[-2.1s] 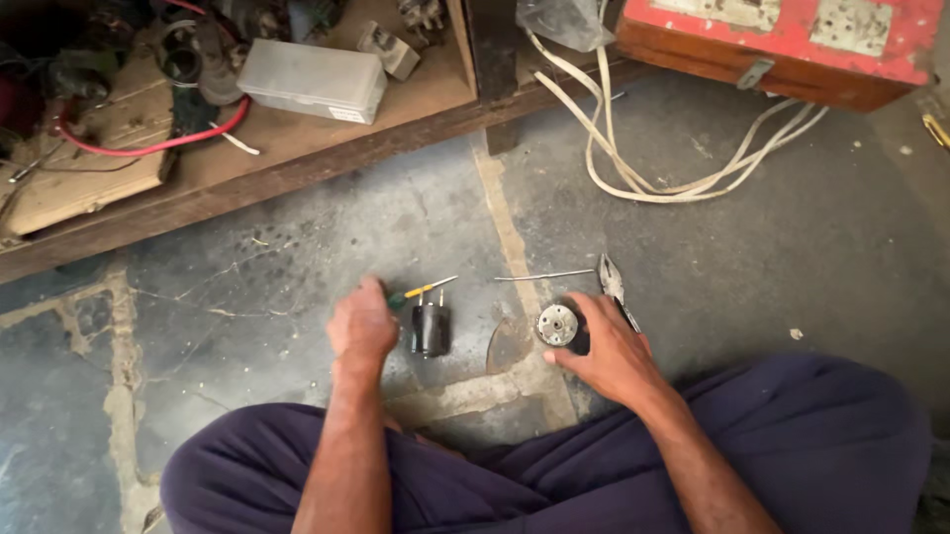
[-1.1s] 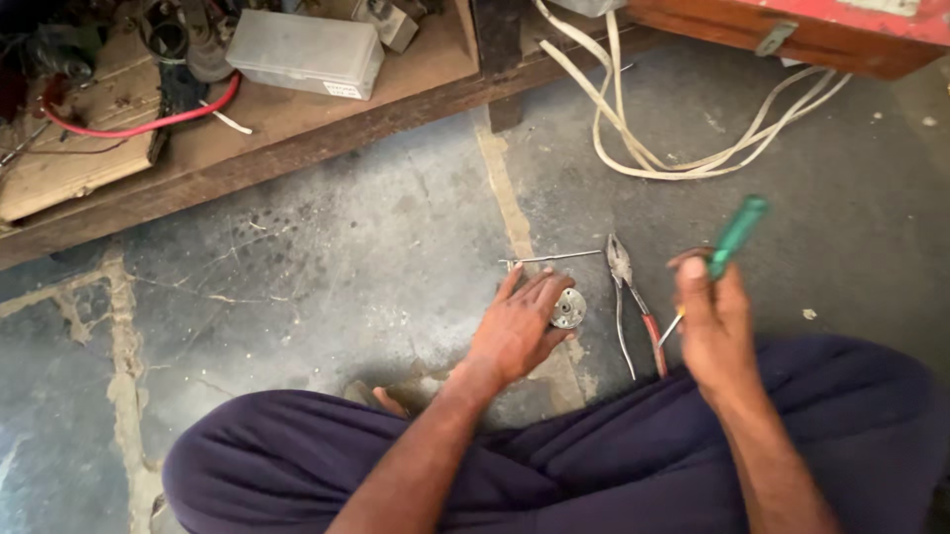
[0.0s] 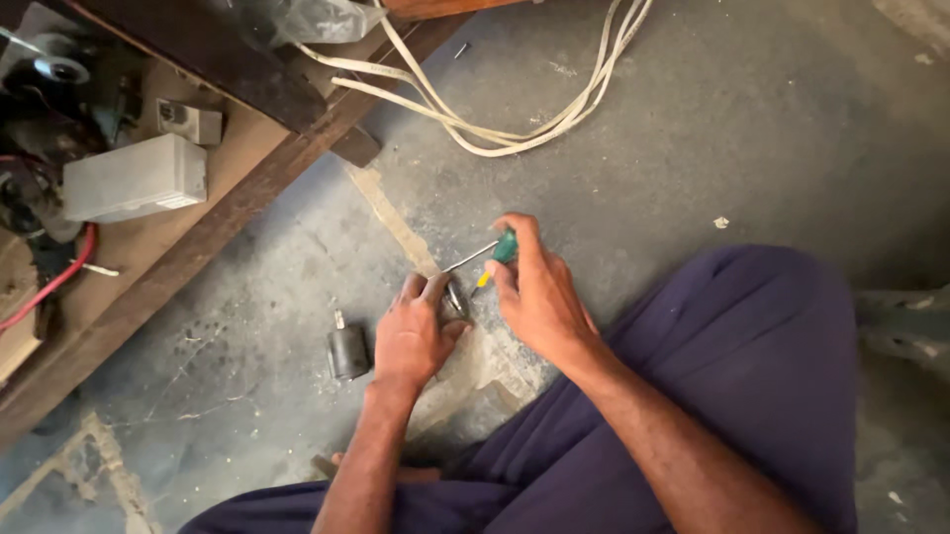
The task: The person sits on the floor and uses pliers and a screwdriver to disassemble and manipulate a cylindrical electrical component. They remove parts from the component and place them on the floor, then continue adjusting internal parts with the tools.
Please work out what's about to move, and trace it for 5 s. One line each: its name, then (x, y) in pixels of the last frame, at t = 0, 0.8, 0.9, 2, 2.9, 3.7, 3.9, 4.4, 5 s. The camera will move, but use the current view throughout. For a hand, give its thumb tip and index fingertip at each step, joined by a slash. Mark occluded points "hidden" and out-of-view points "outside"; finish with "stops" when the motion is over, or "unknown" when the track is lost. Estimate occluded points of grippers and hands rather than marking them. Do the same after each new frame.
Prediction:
green-handled screwdriver: (493, 267) (482, 276) (482, 275) (481, 277) (478, 278) (466, 272) (445, 266) (457, 277) (388, 274)
cylindrical motor with silver end cap: (450, 300) (446, 308) (447, 311) (462, 331) hidden hidden hidden hidden hidden
red-handled pliers: (534, 271) (534, 271) (534, 271) (534, 271) (534, 271) (528, 265) (526, 263) (525, 269) (571, 236)
black cylindrical housing with two prongs: (347, 352) (283, 363) (273, 365) (221, 377) (193, 382) (166, 391) (156, 379) stops
left hand: (465, 331)/(446, 276) (465, 339)/(447, 283) (466, 340)/(445, 285) (456, 297)/(455, 286) (465, 300)/(458, 282) (470, 292)/(459, 292) (458, 285)/(446, 289) (461, 294)/(445, 293) (402, 290)/(393, 297)
right hand: (494, 265)/(503, 220) (485, 282)/(491, 248) (485, 283)/(490, 249) (479, 284)/(479, 240) (477, 287)/(482, 253) (492, 289)/(500, 231) (525, 321)/(528, 260) (526, 313)/(539, 263) (561, 248)/(552, 233)

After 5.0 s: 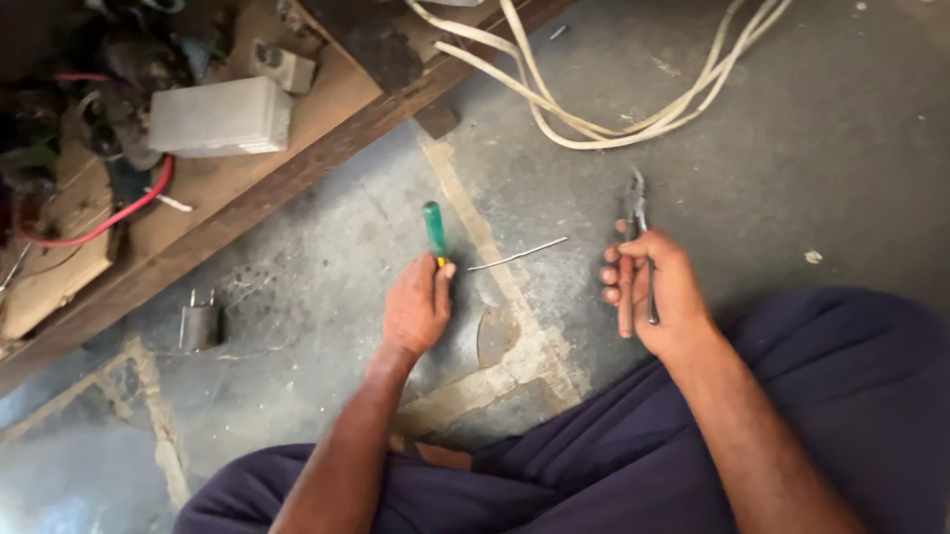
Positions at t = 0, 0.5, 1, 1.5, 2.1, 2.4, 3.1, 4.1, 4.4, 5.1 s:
green-handled screwdriver: (439, 249) (435, 261) (440, 262) (452, 265) (466, 267) (466, 268) (469, 277) (468, 271) (524, 299) (566, 242)
red-handled pliers: (638, 234) (619, 239) (609, 235) (525, 255) (658, 201) (517, 272) (570, 271) (565, 244) stops
left hand: (451, 268)/(441, 273) (444, 277)/(433, 281) (450, 279)/(439, 287) (455, 278)/(445, 279) (461, 285)/(451, 283) (461, 285)/(451, 283) (459, 297)/(452, 289) (465, 298)/(455, 289) (512, 325)/(500, 300) (513, 339)/(500, 273)
right hand: (629, 246)/(620, 229) (609, 259)/(603, 234) (600, 262)/(588, 232) (537, 289)/(530, 200) (552, 252)/(567, 173) (521, 306)/(522, 226) (504, 300)/(515, 229) (534, 298)/(559, 230) (527, 315)/(541, 321) (577, 245)/(588, 226)

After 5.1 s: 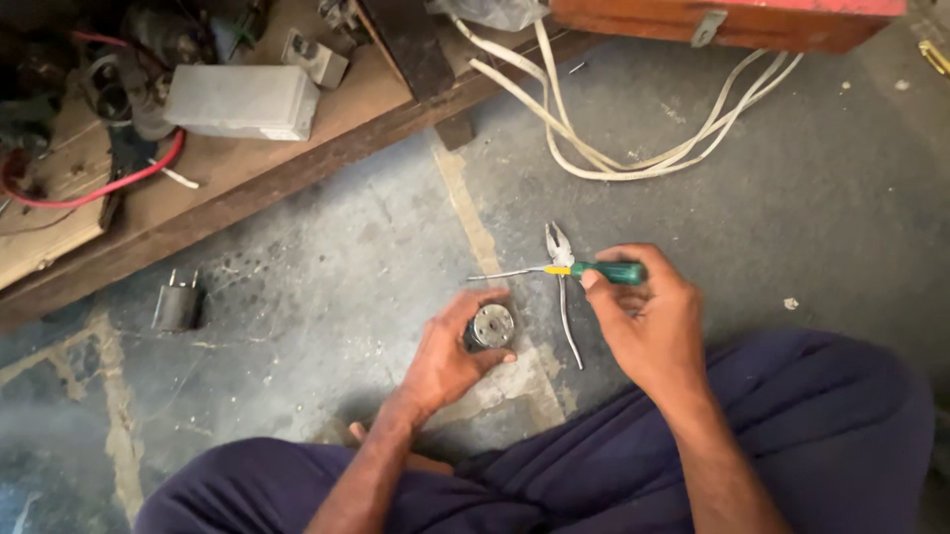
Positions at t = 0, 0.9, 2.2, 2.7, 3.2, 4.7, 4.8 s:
green-handled screwdriver: (579, 270) (565, 296) (568, 289) (547, 284) (532, 264) (542, 275) (538, 292)
cylindrical motor with silver end cap: (490, 328) (519, 303) hidden hidden hidden hidden hidden
red-handled pliers: (567, 274) (567, 274) (567, 274) (567, 274) (568, 264) (618, 270) (587, 292)
left hand: (509, 360)/(504, 293) (530, 330)/(529, 264) (552, 308)/(556, 280) (546, 300)/(535, 287) (541, 285)/(521, 278) (539, 296)/(522, 289) (541, 297)/(528, 287)
right hand: (590, 274)/(601, 258) (571, 307)/(575, 282) (572, 300)/(579, 272) (582, 303)/(606, 261) (577, 326)/(595, 276) (612, 336)/(648, 263) (598, 353)/(612, 278)

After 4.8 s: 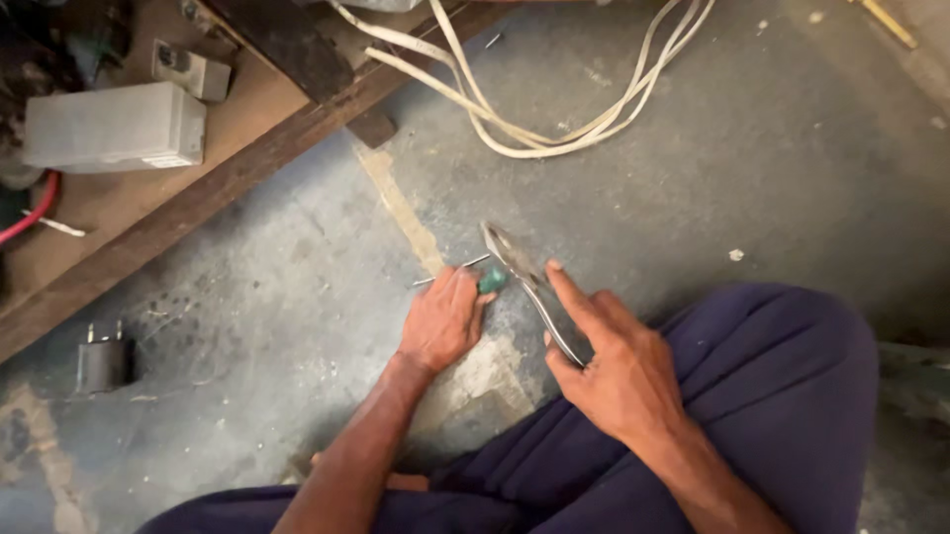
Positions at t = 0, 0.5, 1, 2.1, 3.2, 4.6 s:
green-handled screwdriver: (488, 285) (485, 291) (495, 278) (488, 272) (490, 325) (545, 308)
cylindrical motor with silver end cap: hidden hidden hidden hidden (450, 318) (473, 308)
red-handled pliers: (531, 282) (524, 306) (543, 292) (812, 288) (540, 281) (540, 281)
left hand: (492, 290)/(478, 281) (493, 294)/(480, 286) (496, 292)/(480, 286) (484, 292)/(471, 284) (481, 347)/(441, 301) (507, 346)/(473, 287)
right hand: (552, 341)/(553, 264) (544, 375)/(547, 288) (559, 346)/(572, 262) (614, 316)/(699, 235) (500, 341)/(509, 328) (529, 308)/(553, 293)

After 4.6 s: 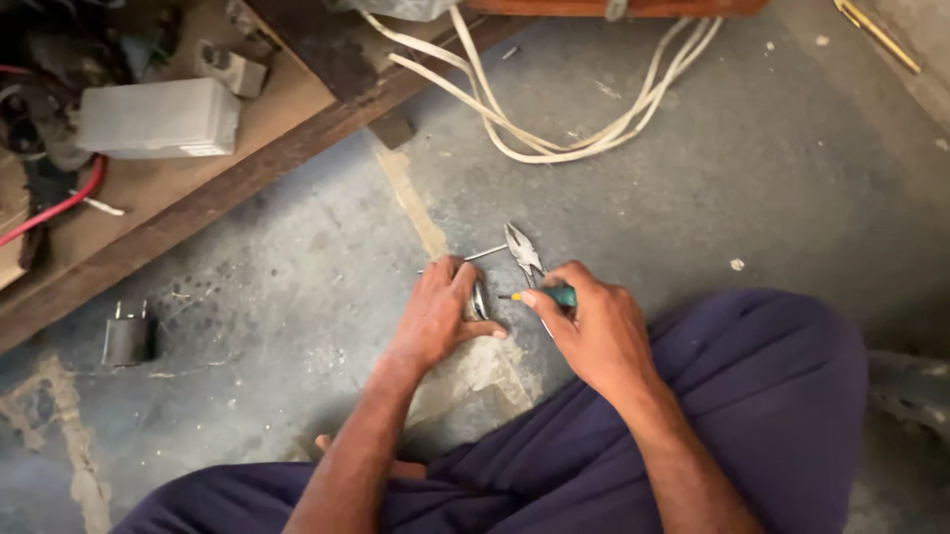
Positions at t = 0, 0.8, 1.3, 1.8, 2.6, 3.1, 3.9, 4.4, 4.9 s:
green-handled screwdriver: (540, 297) (526, 299) (512, 265) (490, 262) (493, 270) (486, 279) (490, 284) (488, 279) (485, 290)
red-handled pliers: (533, 273) (533, 273) (533, 273) (533, 271) (576, 243) (669, 238) (675, 248) (730, 259) (542, 275)
left hand: (505, 337)/(476, 281) (514, 334)/(490, 275) (493, 291)/(487, 279) (491, 278)/(481, 275) (489, 283)/(480, 278) (485, 294)/(478, 288) (486, 300)/(476, 297) (482, 301)/(471, 293) (482, 311)/(475, 298)
right hand: (525, 295)/(548, 284) (506, 298)/(530, 287) (519, 276)/(547, 254) (530, 332)/(559, 288) (587, 308)/(620, 218) (623, 300)/(687, 229) (620, 302)/(688, 243) (608, 280)/(674, 229) (529, 314)/(557, 234)

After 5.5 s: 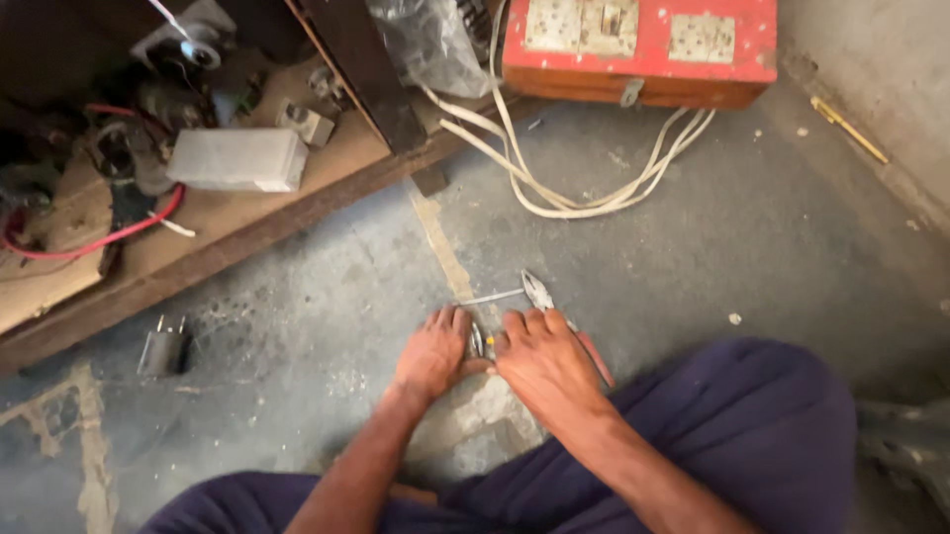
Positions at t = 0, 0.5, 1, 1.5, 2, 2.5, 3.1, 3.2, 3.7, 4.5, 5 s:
green-handled screwdriver: (496, 341) (515, 335) (514, 351) (515, 372) (546, 359) (562, 328) (547, 323) (539, 321) (515, 320) (508, 307) (499, 315)
cylindrical motor with silver end cap: (472, 340) (461, 328) (453, 334) (474, 352) (473, 359) (488, 357) (494, 360) (494, 360) (499, 362) (501, 360) hidden
left hand: (490, 368)/(465, 320) (491, 365)/(463, 316) (496, 349)/(453, 305) (492, 356)/(473, 326) (491, 367)/(472, 334) (511, 382)/(491, 332) (525, 349)/(521, 328) (519, 347)/(517, 333) (510, 336)/(507, 329) (509, 327)/(509, 322) (512, 319)/(513, 313)
right hand: (518, 357)/(516, 340) (519, 345)/(529, 341) (513, 370)/(525, 338) (531, 399)/(532, 370) (541, 364)/(542, 358) (567, 341)/(565, 316) (534, 327)/(547, 310) (532, 327)/(546, 306) (567, 370)/(571, 328) (553, 359)/(582, 317) (554, 360)/(582, 316)

